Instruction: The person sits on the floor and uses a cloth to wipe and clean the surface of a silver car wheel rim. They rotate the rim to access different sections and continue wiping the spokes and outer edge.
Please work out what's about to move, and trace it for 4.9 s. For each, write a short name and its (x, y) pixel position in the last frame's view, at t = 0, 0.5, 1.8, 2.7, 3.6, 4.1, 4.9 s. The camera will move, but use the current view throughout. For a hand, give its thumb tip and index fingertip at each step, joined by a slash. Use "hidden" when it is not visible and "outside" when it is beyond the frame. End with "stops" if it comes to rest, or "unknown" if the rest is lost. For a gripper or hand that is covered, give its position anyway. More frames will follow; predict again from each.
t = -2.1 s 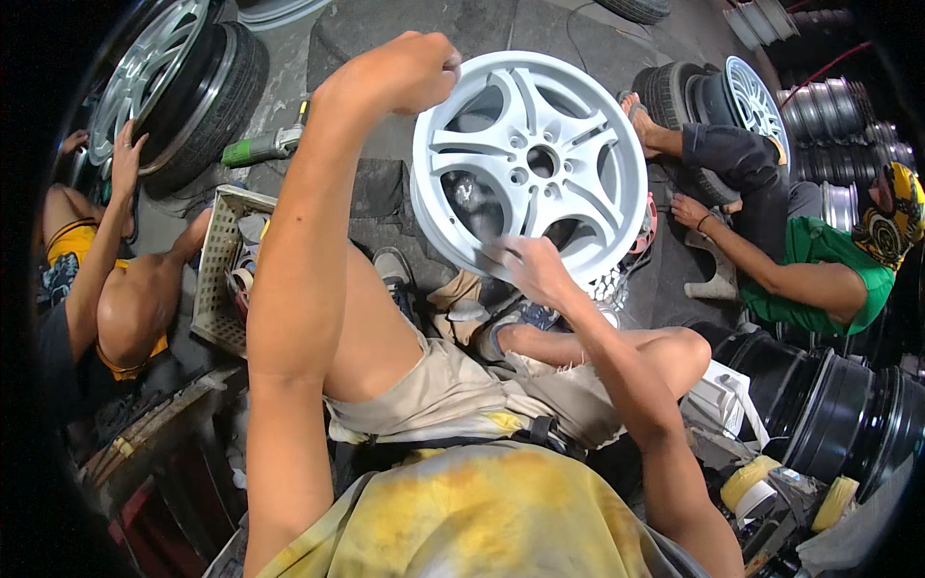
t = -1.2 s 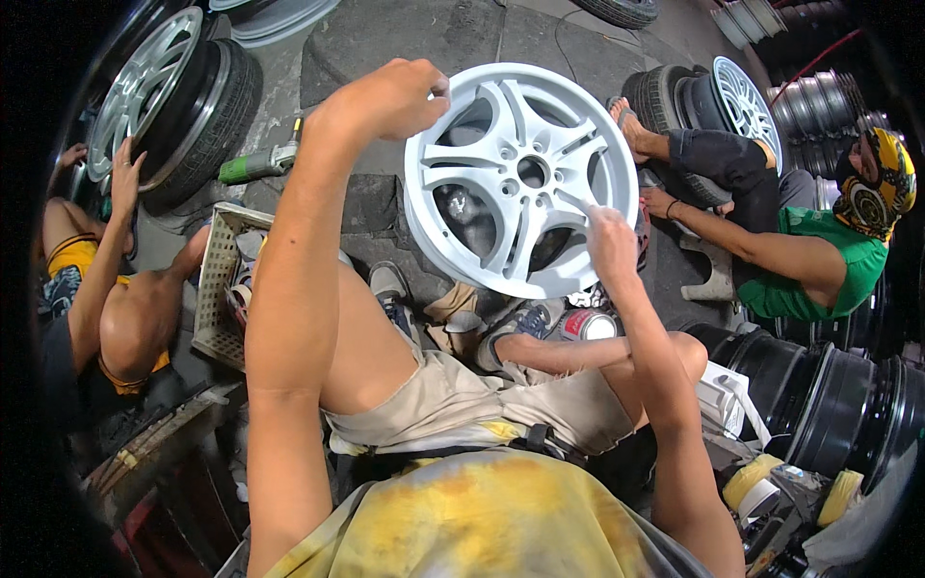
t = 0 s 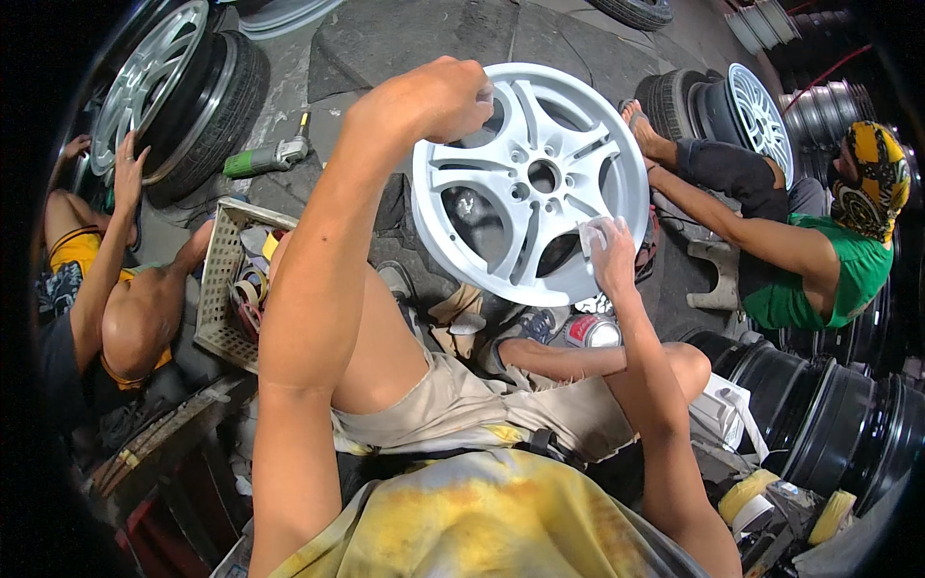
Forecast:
small grey cloth: (591, 234) (585, 226) (565, 197) (572, 186) (567, 174) (552, 156) (534, 185)
left hand: (481, 105)/(474, 101) (476, 109)/(471, 102) (472, 107)/(466, 102) (467, 102)/(465, 97) (466, 110)/(462, 106) (461, 100)/(456, 99) (453, 102)/(450, 99)
right hand: (589, 238)/(598, 222) (582, 244)/(578, 221) (559, 208)/(564, 187) (568, 189)/(565, 169) (566, 184)/(562, 164) (549, 166)/(545, 157) (547, 206)/(530, 178)

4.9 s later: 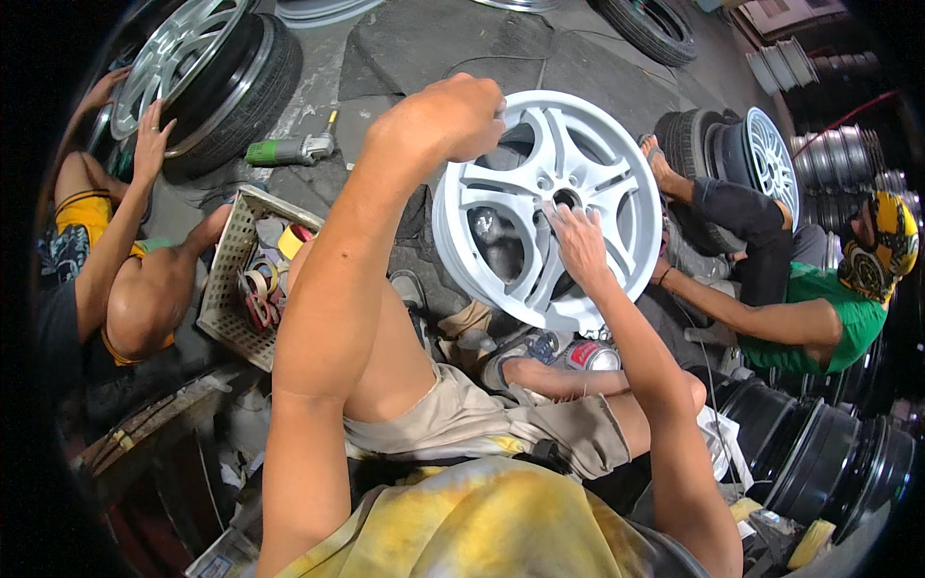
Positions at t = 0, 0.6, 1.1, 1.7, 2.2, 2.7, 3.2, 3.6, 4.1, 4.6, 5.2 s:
silver five-spoke wheel rim: (554, 207) (559, 210) (563, 210) (565, 209) (569, 208) (575, 212) (579, 214) (575, 216) (571, 214) (557, 211) (550, 222)
small grey cloth: (554, 211) (554, 225) (553, 240) (556, 246) (531, 288) (532, 291) (538, 240) (548, 246) (519, 286) (622, 249) (570, 293)
left hand: (498, 127)/(493, 121) (515, 136)/(507, 132) (508, 140)/(501, 133) (506, 135)/(498, 129) (510, 133)/(500, 127) (501, 138)/(495, 129) (521, 146)/(518, 141) (520, 144)/(510, 137) (511, 140)/(505, 132) (452, 197)/(424, 212) (503, 98)/(504, 103)
right hand: (564, 232)/(551, 205) (571, 250)/(554, 225) (552, 243)/(552, 245) (552, 247)/(551, 255) (540, 281)/(534, 289) (530, 294)/(531, 291) (537, 250)/(540, 246) (548, 260)/(546, 241) (544, 300)/(526, 277) (623, 245)/(623, 238) (574, 284)/(566, 289)

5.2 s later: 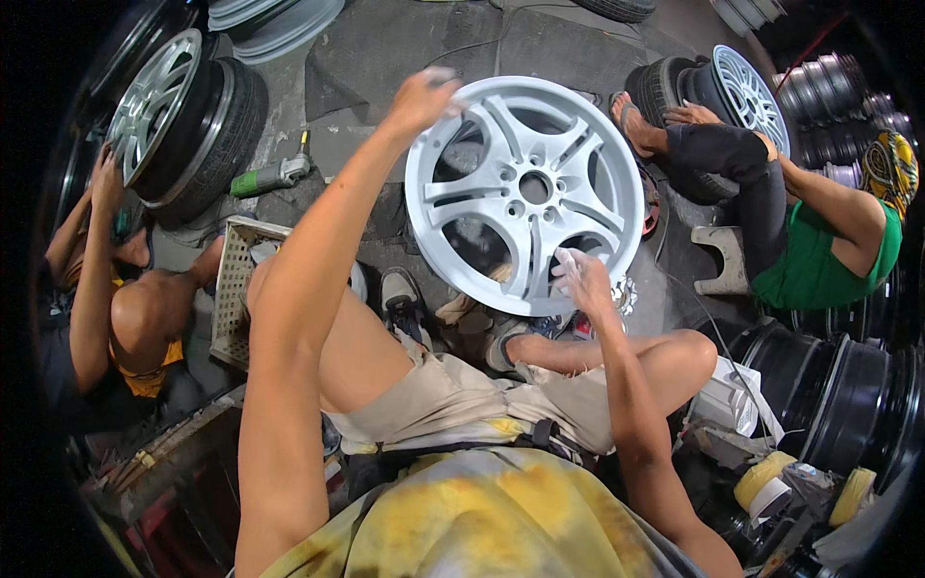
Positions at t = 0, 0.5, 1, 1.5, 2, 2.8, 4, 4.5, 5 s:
silver five-spoke wheel rim: (529, 194) (523, 191) (515, 194) (515, 197) (514, 197) (510, 199) (499, 203) (509, 206) (520, 203)
small grey cloth: (565, 263) (546, 242) (555, 225) (546, 237) (544, 274) (538, 291) (542, 292) (543, 299) (561, 266)
left hand: (458, 83)/(462, 88) (516, 76)/(509, 73) (505, 64)/(491, 71) (507, 76)/(494, 83) (490, 75)/(483, 77) (482, 74)/(473, 77) (469, 67)/(462, 73) (466, 70)/(456, 77) (480, 76)/(471, 81)
right hand: (568, 253)/(561, 260) (545, 247)/(543, 244) (553, 229)/(552, 230) (543, 238)/(549, 244) (531, 277)/(538, 274) (533, 286)/(540, 287) (542, 288)/(539, 289) (541, 292)/(538, 292) (562, 273)/(553, 261)

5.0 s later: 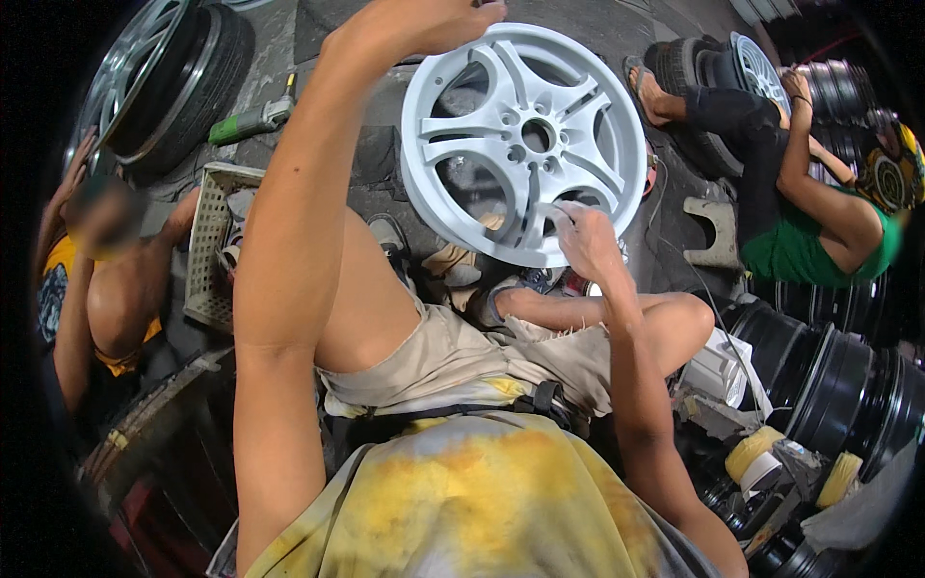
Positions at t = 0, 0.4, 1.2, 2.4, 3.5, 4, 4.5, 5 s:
silver five-spoke wheel rim: (529, 142) (504, 145) (495, 151) (518, 143) (540, 143) (532, 143) stops
small grey cloth: (558, 217) (555, 228) (542, 242) (547, 195) (611, 202) (579, 220) (532, 197) (526, 175)
left hand: (499, 6)/(486, 13) outside/(479, 0) (473, 3)/(468, 5) (495, 43)/(476, 42) (500, 184)/(520, 181) (481, 220)/(496, 219) (482, 192)/(494, 174) (455, 144)/(447, 124)
right hand: (559, 224)/(550, 211) (559, 234)/(548, 222) (555, 246)/(551, 247) (561, 199)/(559, 200) (601, 220)/(598, 198) (579, 226)/(578, 218) (531, 212)/(530, 192) (516, 192)/(520, 175)

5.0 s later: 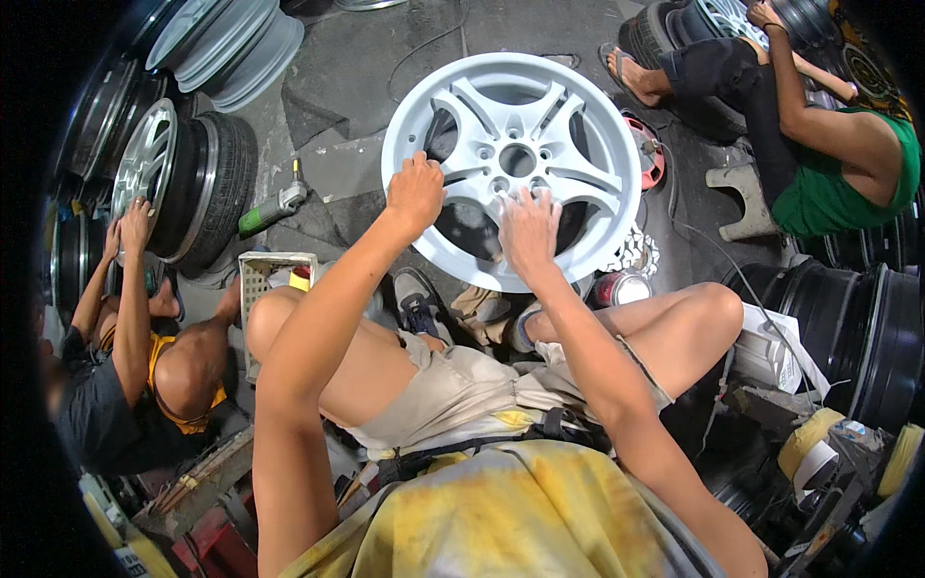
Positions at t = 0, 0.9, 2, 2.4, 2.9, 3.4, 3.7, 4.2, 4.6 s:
silver five-spoke wheel rim: (513, 168) (513, 167) (512, 166) (496, 166) (456, 172) (436, 182) (437, 183) (427, 184) (428, 187)
small grey cloth: (513, 202) (603, 196) (599, 168) (573, 217) (539, 179) (544, 192) (539, 167) (545, 173) (552, 219)
left hand: (442, 192)/(428, 176) (444, 205)/(443, 186) (432, 229)/(428, 238) (376, 134)/(373, 140) (376, 59)/(376, 67) (336, 63)/(336, 75) (335, 63)/(334, 73) (321, 71)/(319, 82) (339, 57)/(336, 67)
right hand: (508, 222)/(508, 204) (604, 190)/(597, 186) (597, 160)/(596, 158) (578, 208)/(576, 205) (543, 205)/(528, 190) (546, 202)/(537, 189) (533, 180)/(524, 167) (545, 190)/(531, 176) (560, 222)/(541, 219)

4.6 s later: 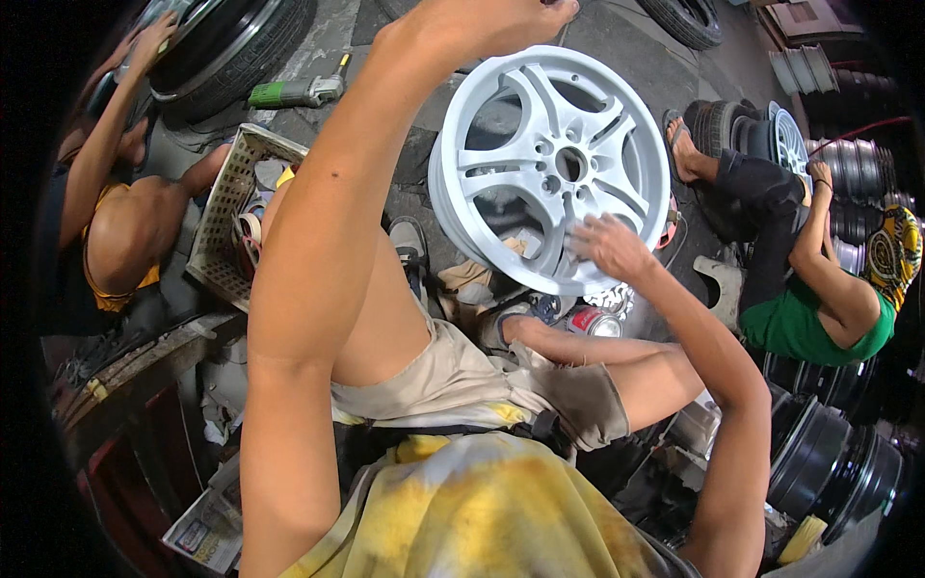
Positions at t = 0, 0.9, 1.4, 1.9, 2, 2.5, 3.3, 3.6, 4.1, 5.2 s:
silver five-spoke wheel rim: (556, 169) (575, 169) (573, 167) (567, 171) (566, 169) (565, 168) (583, 173) (579, 171) (579, 169) (568, 167)
small grey cloth: (580, 240) (554, 284) (558, 281) (559, 275) (561, 282) (560, 275) (564, 273) (563, 273) (563, 270) (542, 273)
left hand: outside/(545, 2) (590, 26)/(563, 24) (586, 28)/(561, 25) (583, 33)/(564, 29) (578, 28)/(557, 25) (579, 33)/(560, 31) (581, 37)/(560, 31) (585, 35)/(564, 28) (582, 34)/(560, 29) (570, 44)/(551, 40)
right hand: (586, 246)/(569, 235) (553, 282)/(559, 276) (557, 278)/(561, 275) (557, 273)/(559, 269) (558, 275)/(560, 270) (559, 278)/(560, 269) (561, 273)/(565, 272) (561, 273)/(562, 277) (559, 267)/(569, 272) (560, 288)/(552, 275)

